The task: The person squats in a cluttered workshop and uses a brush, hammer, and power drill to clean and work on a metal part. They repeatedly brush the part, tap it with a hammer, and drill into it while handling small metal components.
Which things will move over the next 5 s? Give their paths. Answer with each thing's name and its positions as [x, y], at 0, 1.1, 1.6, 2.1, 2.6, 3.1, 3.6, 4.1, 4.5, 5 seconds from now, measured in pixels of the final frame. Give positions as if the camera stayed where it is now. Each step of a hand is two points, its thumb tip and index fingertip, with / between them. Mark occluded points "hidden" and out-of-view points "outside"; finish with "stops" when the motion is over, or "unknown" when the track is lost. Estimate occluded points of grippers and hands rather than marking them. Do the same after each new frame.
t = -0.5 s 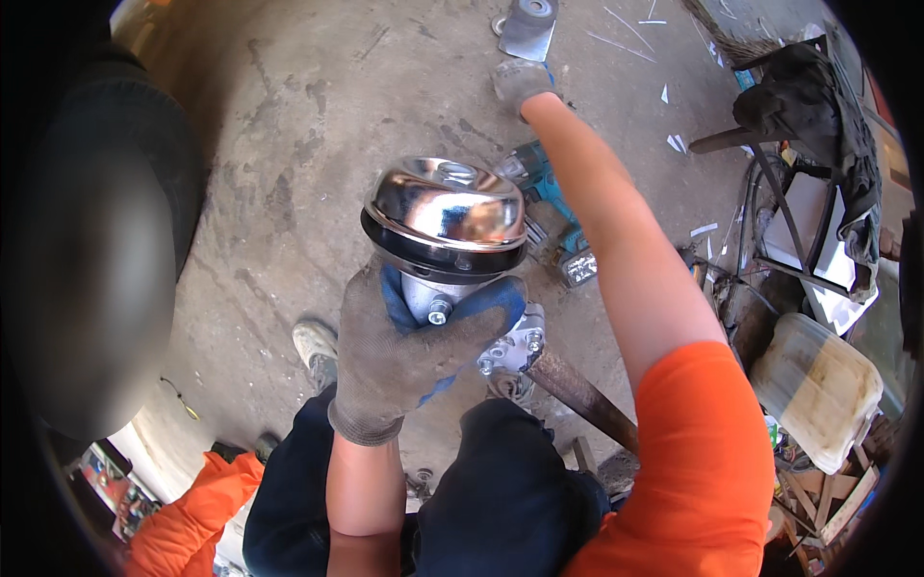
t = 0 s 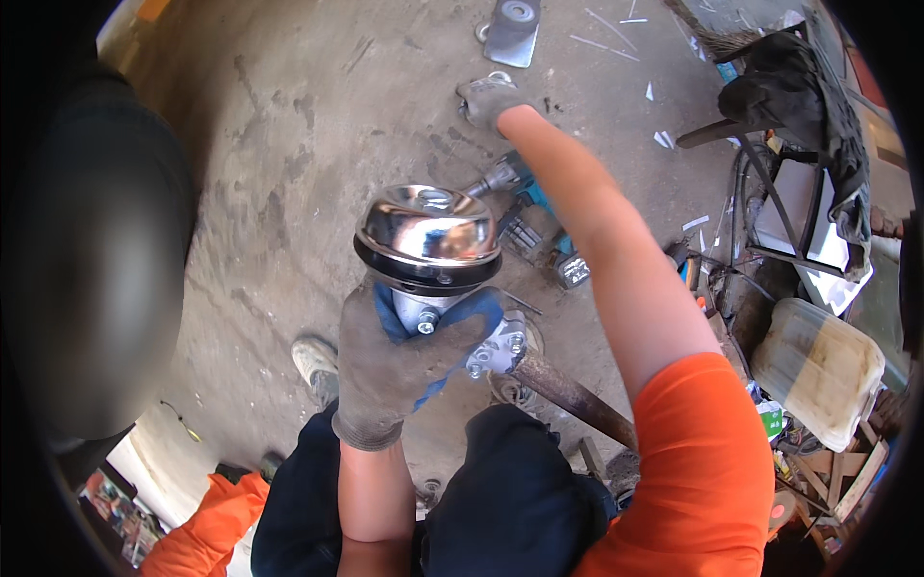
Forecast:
brush cutter gear head with chrome cap and rusty shaft: [430, 296] [441, 289] [445, 284] [447, 272] [451, 277] [466, 278] [498, 264] [525, 240] [506, 258] [473, 283]
small metal bolt: hidden [533, 392] [552, 376] [594, 431] [504, 366] hidden hidden hidden hidden [476, 338]
left hand: [489, 315]/[462, 262] [497, 342]/[487, 260] [496, 349]/[490, 249] [498, 335]/[488, 245] [448, 340]/[477, 214] [424, 299]/[470, 221] [449, 270]/[486, 202] [487, 237]/[490, 159] [485, 252]/[466, 187] [432, 270]/[481, 236]
right hand: [469, 103]/[467, 94] [565, 411]/[553, 380] [585, 404]/[577, 367] [616, 456]/[619, 433] [547, 387]/[510, 370] [535, 404]/[489, 369] [537, 403]/[492, 378] [557, 398]/[489, 380] [533, 402]/[493, 377] [502, 366]/[525, 345]

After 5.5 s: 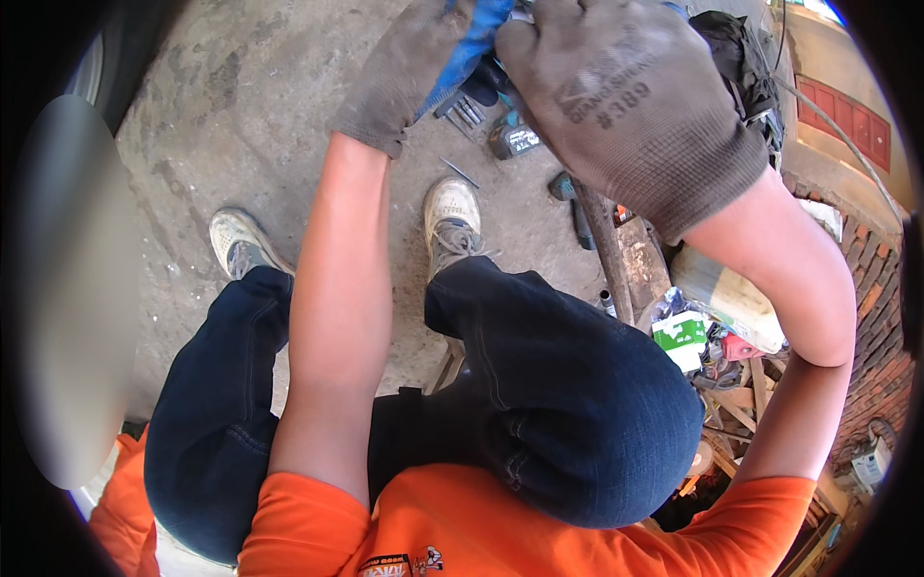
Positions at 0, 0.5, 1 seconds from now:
brush cutter gear head with chrome cap and rusty shaft: [508, 20] [484, 28] [449, 59]
left hand: outside [480, 2]/outside outside
right hand: [566, 66]/[578, 56] [590, 19]/[607, 49] [510, 75]/[518, 78]

